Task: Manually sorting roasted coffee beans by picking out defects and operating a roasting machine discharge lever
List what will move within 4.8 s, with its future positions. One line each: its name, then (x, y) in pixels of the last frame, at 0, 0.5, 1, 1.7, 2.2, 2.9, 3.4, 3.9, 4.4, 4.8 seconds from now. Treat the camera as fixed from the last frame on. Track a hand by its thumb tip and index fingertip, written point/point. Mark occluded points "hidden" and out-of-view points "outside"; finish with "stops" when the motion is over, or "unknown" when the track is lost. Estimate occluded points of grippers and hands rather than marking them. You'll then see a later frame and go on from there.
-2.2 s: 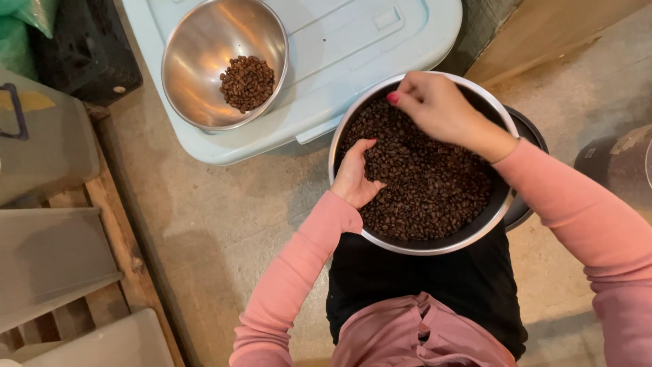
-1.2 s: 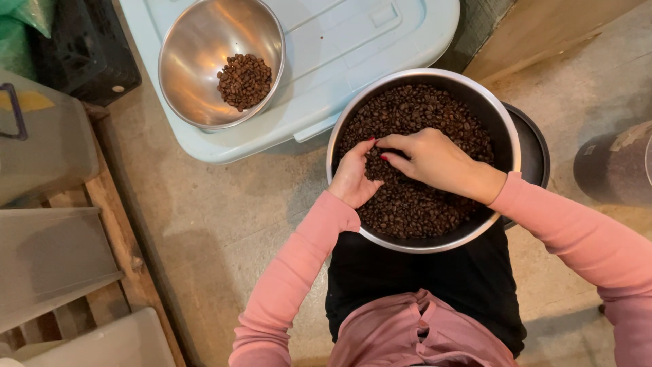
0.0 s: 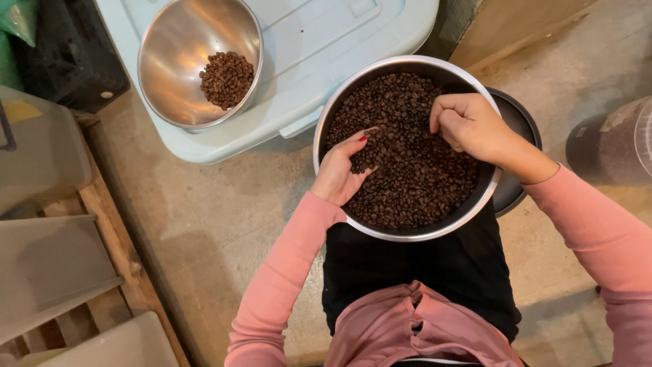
left hand: (364, 137)/(377, 128) (361, 125)/(358, 129) (354, 125)/(367, 128) (351, 130)/(376, 126) (352, 130)/(376, 126) (357, 116)/(361, 125) (350, 130)/(373, 127) (349, 128)/(372, 125) (353, 118)/(360, 120) (350, 131)/(371, 125)
right hand: (446, 119)/(433, 131) (448, 122)/(429, 120) (418, 162)/(409, 158) (423, 136)/(415, 144) (416, 122)/(406, 135) (392, 114)/(384, 115) (399, 134)/(388, 131) (416, 116)/(402, 127) (383, 138)/(378, 135) (400, 131)/(389, 125)

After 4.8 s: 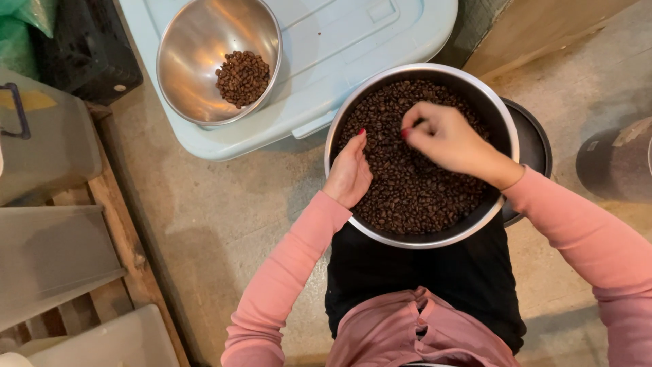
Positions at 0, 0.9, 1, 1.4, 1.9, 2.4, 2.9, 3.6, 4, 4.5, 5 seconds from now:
dark roasted coffee beans: (387, 159) (392, 160) (392, 159) (391, 159) (390, 160) (389, 163) (393, 174) (404, 179) (428, 172) (420, 169) (410, 152)
left hand: (363, 135)/(384, 130) (372, 134)/(389, 129) (371, 134)/(388, 129) (370, 133)/(389, 127) (379, 115)/(376, 126) (377, 119)/(374, 128) (372, 134)/(379, 130) (382, 157)/(390, 149) (418, 217)/(384, 154) (419, 199)/(388, 145) (408, 147)/(393, 140)
right hand: (414, 137)/(403, 130) (451, 126)/(438, 117) (434, 126)/(422, 120) (415, 123)/(409, 115) (425, 112)/(412, 121) (403, 127)/(394, 124) (327, 105)/(321, 99) (269, 119)/(273, 111) (467, 191)/(461, 142) (421, 204)/(431, 139) (413, 163)/(419, 122)

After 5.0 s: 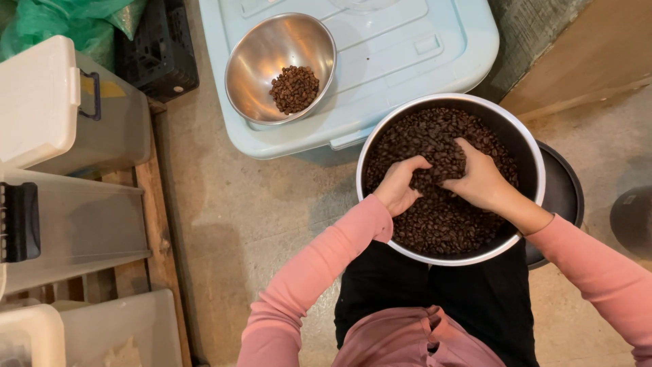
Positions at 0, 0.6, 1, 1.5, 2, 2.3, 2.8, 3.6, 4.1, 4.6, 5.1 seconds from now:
dark roasted coffee beans: (436, 168) (415, 175) (416, 175) (415, 175) (412, 174) (413, 174) (409, 174) (412, 175) (415, 175) (429, 176) (415, 182)
left hand: (435, 161)/(421, 156) (407, 145)/(417, 152) (403, 148)/(414, 156) (401, 148)/(413, 156) (404, 147)/(414, 154) (404, 147)/(415, 153) (405, 147)/(420, 152) (404, 150)/(419, 154) (402, 149)/(416, 153) (387, 172)/(389, 159) (397, 159)/(413, 162)
right hand: (438, 179)/(447, 143) (451, 180)/(448, 144) (475, 172)/(461, 145) (464, 167)/(456, 159) (436, 186)/(433, 180) (440, 182)/(436, 179) (430, 170)/(419, 162) (439, 161)/(433, 151) (444, 213)/(433, 205) (506, 171)/(483, 167) (487, 175)/(470, 173)

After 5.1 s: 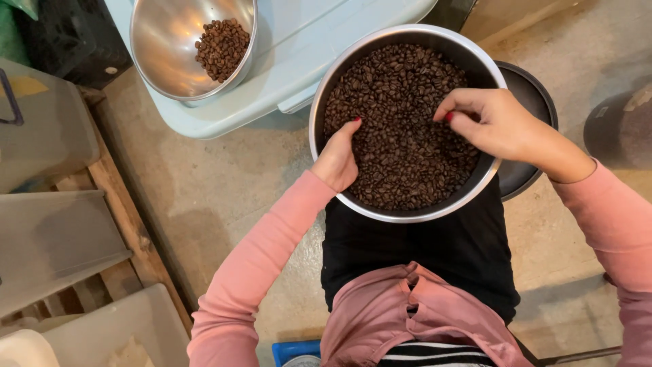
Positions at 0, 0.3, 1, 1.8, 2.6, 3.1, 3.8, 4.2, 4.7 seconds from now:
left hand: (358, 122)/(377, 121) (360, 123)/(380, 119) (360, 123)/(382, 121) (353, 116)/(381, 116) (357, 103)/(366, 111) (356, 99)/(362, 111) stops
right hand: (458, 124)/(440, 125) (427, 172)/(414, 166) (424, 165)/(424, 168) (437, 122)/(424, 119) (395, 143)/(387, 132) (417, 114)/(408, 123) (399, 136)/(391, 134) (426, 121)/(409, 130) (405, 132)/(396, 126)

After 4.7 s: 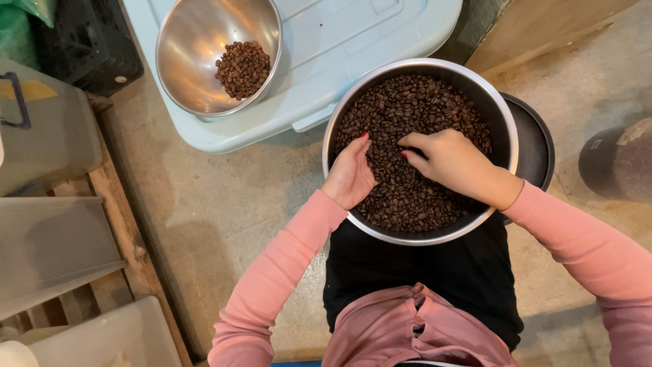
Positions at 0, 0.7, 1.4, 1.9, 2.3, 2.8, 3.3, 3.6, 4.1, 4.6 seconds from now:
dark roasted coffee beans: (386, 160) (398, 161) (395, 139) (396, 140) (396, 140) (398, 141) (397, 140) (393, 142) (395, 143) (389, 142)
left hand: (370, 122)/(371, 133) (371, 153)/(370, 141) (394, 94)/(387, 106) (380, 109)/(396, 116) (379, 110)/(394, 116) (385, 111)/(400, 117) (395, 105)/(396, 114) (398, 99)/(394, 110) (388, 113)/(398, 119) (386, 113)/(395, 122)
right hand: (413, 151)/(404, 145) (455, 128)/(442, 136) (455, 131)/(449, 125) (447, 156)/(438, 152) (432, 159)/(427, 155) (465, 144)/(452, 150) (432, 132)/(419, 125) (421, 134)/(415, 130) (459, 127)/(453, 129) (413, 161)/(400, 156)

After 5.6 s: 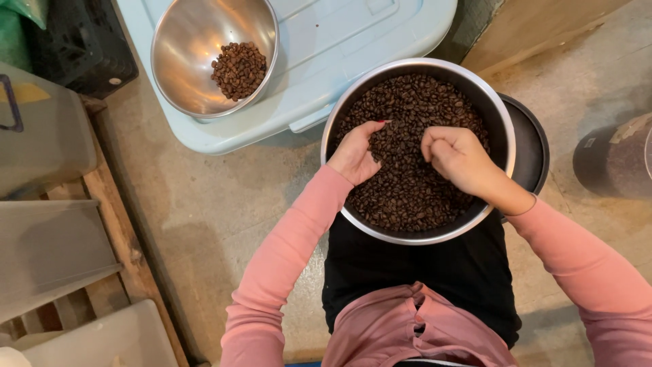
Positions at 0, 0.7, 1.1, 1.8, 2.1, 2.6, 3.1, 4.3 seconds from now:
left hand: (385, 121)/(397, 123) (384, 121)/(395, 123) (388, 126)/(408, 122) (387, 129)/(405, 125) (375, 126)/(385, 113) (393, 101)/(381, 110) (392, 102)/(379, 111) (376, 118)/(390, 118)
right hand: (437, 148)/(425, 160) (438, 134)/(424, 129) (446, 132)/(433, 126) (415, 137)/(407, 137) (464, 124)/(450, 134) (437, 139)/(422, 133) (411, 148)/(407, 143) (437, 158)/(428, 145)

